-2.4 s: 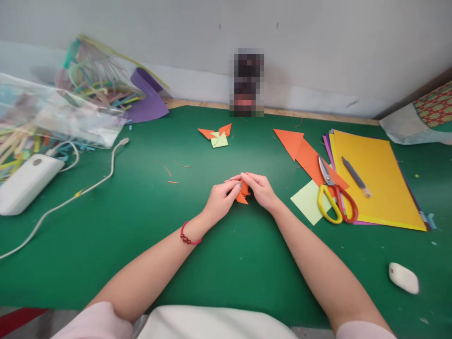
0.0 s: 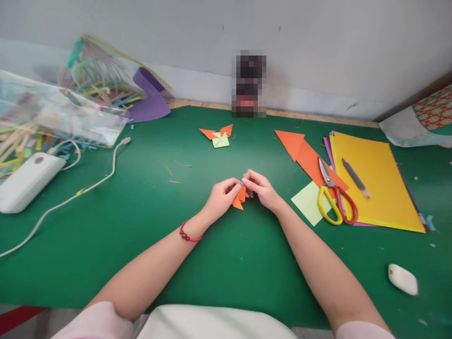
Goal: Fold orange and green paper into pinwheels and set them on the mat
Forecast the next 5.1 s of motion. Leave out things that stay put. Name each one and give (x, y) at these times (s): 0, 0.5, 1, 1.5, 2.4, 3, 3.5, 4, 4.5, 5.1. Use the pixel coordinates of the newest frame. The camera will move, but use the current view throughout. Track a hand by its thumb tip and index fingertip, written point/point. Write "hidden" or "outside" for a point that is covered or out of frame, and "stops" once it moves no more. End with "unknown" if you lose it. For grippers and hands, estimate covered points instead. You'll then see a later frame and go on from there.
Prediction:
left hand: (244, 184)/(246, 192) (242, 189)/(247, 195) (242, 186)/(245, 193) (244, 190)/(247, 197) (248, 188)/(244, 196) (249, 189)/(246, 197) (248, 190)/(243, 199) (247, 191)/(241, 200) (249, 191)/(247, 199) (247, 192)/(247, 199)

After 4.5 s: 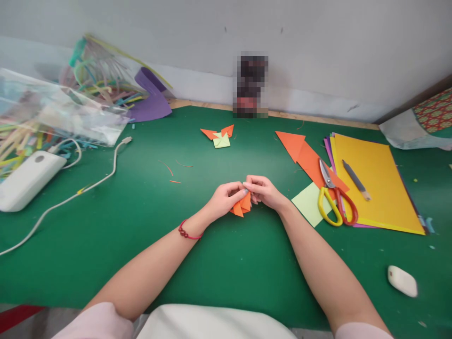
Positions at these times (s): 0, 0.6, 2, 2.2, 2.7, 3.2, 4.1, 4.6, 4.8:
folded orange paper piece: (242, 203) (242, 204) (243, 202) (243, 202) (245, 201) (249, 190) stops
right hand: (243, 184)/(251, 192) (243, 186)/(252, 193) (243, 183)/(251, 191) (244, 183)/(252, 191) (243, 183)/(252, 191) (251, 172)/(257, 181) (242, 178)/(247, 201) stops

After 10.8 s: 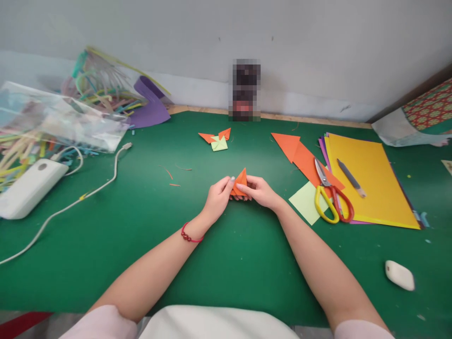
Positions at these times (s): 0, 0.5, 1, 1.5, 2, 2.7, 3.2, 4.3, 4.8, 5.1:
folded orange paper piece: (240, 185) (241, 188) (241, 182) (250, 174) (253, 173) (252, 179) stops
partly assembled green and orange pinwheel: (218, 141) (218, 141) (218, 141) (217, 140) (219, 148) (234, 173) stops
left hand: (236, 178)/(235, 193) (237, 182)/(233, 197) (245, 189)/(235, 191) (215, 143)/(216, 134) (219, 152)/(212, 150) (237, 163)/(234, 170) (233, 163)/(222, 171) (237, 170)/(237, 170) stops
right hand: (236, 186)/(238, 191) (235, 184)/(239, 191) (236, 180)/(239, 185) (251, 164)/(251, 175) (253, 165)/(250, 170) (243, 172)/(248, 181) stops

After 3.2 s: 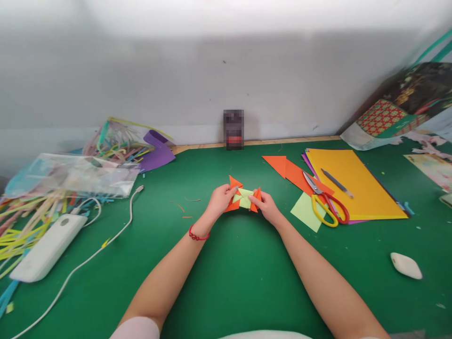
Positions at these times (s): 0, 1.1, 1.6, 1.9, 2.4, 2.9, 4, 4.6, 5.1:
left hand: (237, 188)/(229, 196) (242, 194)/(242, 193) (242, 196)/(241, 195) (241, 195)/(242, 194) (244, 197)/(245, 196) (245, 199)/(246, 198) (242, 194)/(245, 193) (244, 194)/(246, 193) (239, 182)/(238, 186)

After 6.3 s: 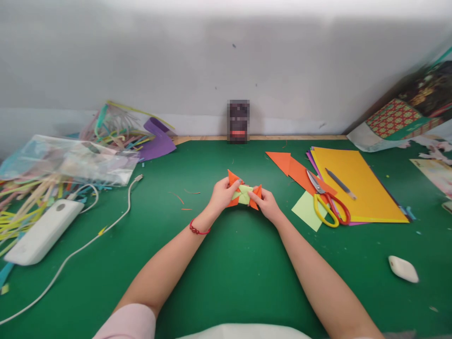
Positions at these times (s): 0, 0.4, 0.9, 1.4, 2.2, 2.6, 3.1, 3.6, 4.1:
partly assembled green and orange pinwheel: (241, 192) (241, 191) (241, 191) (243, 189) (240, 196) (242, 204) stops
left hand: (243, 180)/(242, 183) (244, 177)/(242, 179) (243, 178)/(241, 183) (244, 189)/(243, 188) (244, 197)/(242, 196) (246, 204)/(244, 204) (246, 205)/(241, 206) (246, 206)/(245, 205) (248, 205)/(249, 201)
right hand: (247, 192)/(250, 198) (248, 191)/(251, 197) (248, 191)/(251, 197) (250, 190)/(253, 197) (255, 186)/(253, 194) (248, 192)/(249, 198) stops

